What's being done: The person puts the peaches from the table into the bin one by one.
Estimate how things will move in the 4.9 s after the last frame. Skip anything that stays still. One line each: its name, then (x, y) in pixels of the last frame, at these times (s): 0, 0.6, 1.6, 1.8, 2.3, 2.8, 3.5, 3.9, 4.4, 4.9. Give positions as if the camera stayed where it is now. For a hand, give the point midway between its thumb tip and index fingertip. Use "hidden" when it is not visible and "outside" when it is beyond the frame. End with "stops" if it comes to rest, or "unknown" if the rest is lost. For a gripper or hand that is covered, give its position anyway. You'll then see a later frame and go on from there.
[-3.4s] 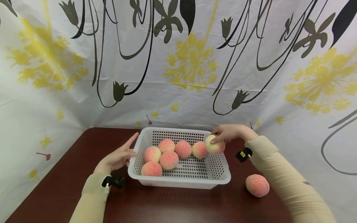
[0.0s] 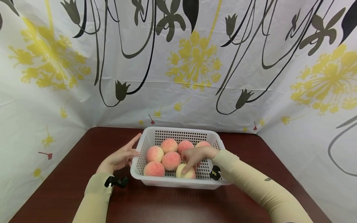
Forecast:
pink peach: (262, 187) (262, 187) (262, 187) (262, 187) (262, 187) (262, 187) (261, 177) (257, 164) (245, 147) (223, 145)
right hand: (187, 169) (188, 163) (240, 151) (249, 162) (261, 178) (260, 182) (258, 172) (254, 159) (243, 143) (221, 142)

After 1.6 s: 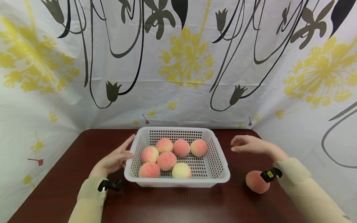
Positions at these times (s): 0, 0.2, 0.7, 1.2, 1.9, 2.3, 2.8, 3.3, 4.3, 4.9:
pink peach: (258, 182) (258, 182) (258, 182) (257, 183) (256, 174) (251, 160) (239, 144) (217, 143) (202, 156) (201, 161)
right hand: (235, 148) (244, 159) (256, 174) (255, 179) (253, 168) (248, 156) (237, 140) (215, 140) (202, 155) (203, 159)

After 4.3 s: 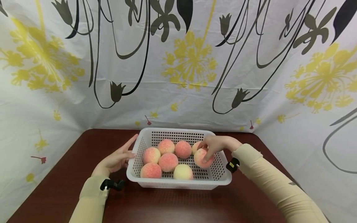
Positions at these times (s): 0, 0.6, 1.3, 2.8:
pink peach: (204, 158) (203, 163) (200, 164) hidden

